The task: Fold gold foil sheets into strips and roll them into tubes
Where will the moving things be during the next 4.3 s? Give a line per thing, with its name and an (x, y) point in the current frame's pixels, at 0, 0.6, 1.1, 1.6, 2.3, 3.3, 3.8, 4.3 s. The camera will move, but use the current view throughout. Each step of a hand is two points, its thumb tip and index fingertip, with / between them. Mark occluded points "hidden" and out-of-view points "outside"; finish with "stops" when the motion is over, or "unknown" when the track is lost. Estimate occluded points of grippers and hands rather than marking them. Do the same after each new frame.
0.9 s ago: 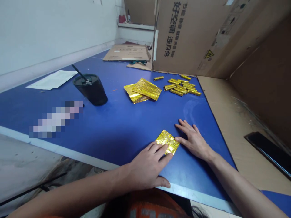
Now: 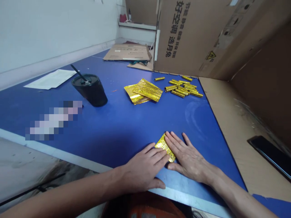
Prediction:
left hand: (167, 193)/(170, 160) (164, 190)/(168, 156) (160, 187)/(167, 157) (163, 192)/(168, 158) (163, 191)/(170, 158) (164, 189)/(166, 161) (158, 163)/(164, 149) (171, 173)/(164, 138)

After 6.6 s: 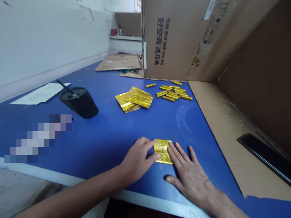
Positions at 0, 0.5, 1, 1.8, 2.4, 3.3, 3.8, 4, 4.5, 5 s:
small folded gold foil sheet: (163, 151) (163, 151) (164, 150) (165, 151) (165, 152) (165, 147) (167, 146) (167, 146) (164, 146) (164, 144)
left hand: (157, 154)/(158, 141) (157, 143)/(159, 136) (157, 143)/(159, 135) (165, 161)/(162, 141) (170, 182)/(166, 147) (158, 148)/(167, 142) (161, 152)/(169, 145) (161, 152)/(167, 144) (163, 153)/(167, 149) (174, 187)/(168, 154)
right hand: (167, 178)/(167, 149) (167, 176)/(167, 149) (167, 176)/(168, 148) (167, 176)/(168, 149) (169, 177)/(169, 150) (164, 188)/(165, 158) (159, 190)/(161, 163) (168, 182)/(163, 157) (172, 154)/(165, 142) (165, 169)/(159, 143)

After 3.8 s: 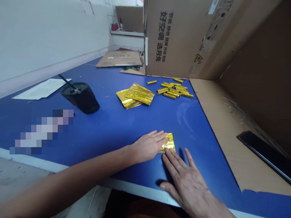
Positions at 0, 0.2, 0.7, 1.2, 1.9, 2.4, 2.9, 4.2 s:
left hand: (161, 148)/(169, 141) (161, 147)/(167, 140) (163, 149)/(166, 145) (173, 181)/(168, 150) (167, 164)/(167, 156) (163, 154)/(169, 154) (166, 151)/(167, 150) (163, 150)/(161, 151)
right hand: (159, 183)/(161, 158) (167, 176)/(163, 152) (171, 150)/(165, 138) (165, 163)/(160, 139) (174, 147)/(168, 141) (176, 152)/(172, 153) (174, 150)/(173, 152) (170, 152)/(166, 151)

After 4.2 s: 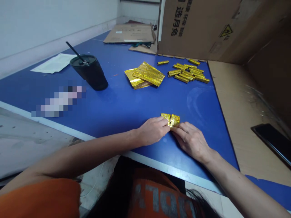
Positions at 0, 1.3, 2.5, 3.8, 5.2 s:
left hand: (168, 130)/(165, 131) (165, 123)/(166, 124) (164, 131)/(169, 129) (160, 146)/(163, 129) (164, 132)/(170, 128)
right hand: (175, 133)/(170, 132) (175, 126)/(174, 129) (177, 132)/(172, 130) (169, 145)/(169, 129) (175, 131)/(168, 127)

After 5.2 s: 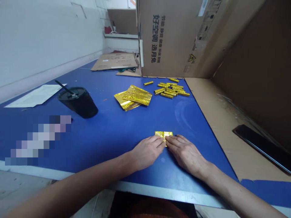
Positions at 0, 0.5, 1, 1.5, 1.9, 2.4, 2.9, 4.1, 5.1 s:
small folded gold foil sheet: (164, 137) (164, 136) (166, 136) (164, 136) (165, 136) (164, 139) (165, 143) (168, 143) (170, 134)
left hand: (162, 151)/(166, 145) (161, 147)/(165, 144) (161, 140)/(165, 140) (159, 134)/(164, 135) (159, 132)/(162, 133) (162, 136)/(163, 134) (163, 139)/(163, 139) (169, 139)/(173, 134) (173, 138)/(171, 135)
right hand: (172, 148)/(164, 144) (171, 145)/(165, 144) (170, 138)/(166, 141) (171, 134)/(167, 136) (171, 133)/(167, 135) (171, 135)/(168, 139) (171, 137)/(171, 141) (172, 137)/(172, 140) (178, 131)/(177, 136)

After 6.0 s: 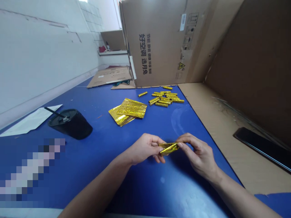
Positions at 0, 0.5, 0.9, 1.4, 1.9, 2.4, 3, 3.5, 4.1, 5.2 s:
small folded gold foil sheet: (169, 148) (171, 145) (172, 144) (168, 142) (164, 145) (166, 149) (169, 158) (167, 158) (169, 155) (163, 148)
left hand: (167, 150)/(168, 150) (160, 150)/(170, 149) (167, 145)/(168, 148) (162, 142)/(164, 143) (161, 141)/(163, 144) (165, 141)/(162, 145) (167, 145)/(165, 147) (165, 144)/(163, 148) (168, 145)/(164, 145) (159, 149)/(158, 152)
right hand: (180, 144)/(177, 146) (180, 140)/(179, 143) (181, 141)/(179, 143) (175, 142)/(172, 144) (169, 147)/(165, 146) (169, 147)/(167, 153) (167, 150)/(169, 156) (166, 152)/(168, 159) (168, 150)/(167, 153) (167, 150)/(167, 153)

